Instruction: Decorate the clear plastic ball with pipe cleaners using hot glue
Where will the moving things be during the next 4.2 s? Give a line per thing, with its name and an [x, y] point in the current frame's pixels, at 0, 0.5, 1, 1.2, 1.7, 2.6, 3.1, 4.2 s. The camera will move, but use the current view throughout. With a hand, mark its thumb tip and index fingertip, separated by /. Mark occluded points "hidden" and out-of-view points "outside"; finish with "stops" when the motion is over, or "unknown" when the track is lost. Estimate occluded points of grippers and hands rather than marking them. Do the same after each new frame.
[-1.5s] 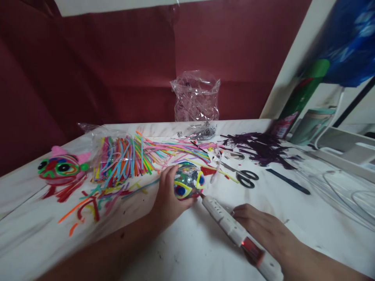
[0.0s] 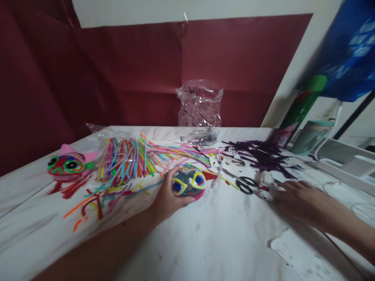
decorated clear plastic ball: [189, 183] [190, 185] [194, 186] [195, 186] [199, 191] [198, 192] [203, 195] [203, 191]
white hot glue gun: [272, 190] [283, 194] stops
left hand: [193, 198]/[180, 169] [193, 203]/[181, 170] [196, 203]/[185, 170] [197, 204]/[186, 170] [200, 207]/[191, 174] [199, 214]/[185, 171] [190, 189]/[191, 175] [186, 183]/[185, 189]

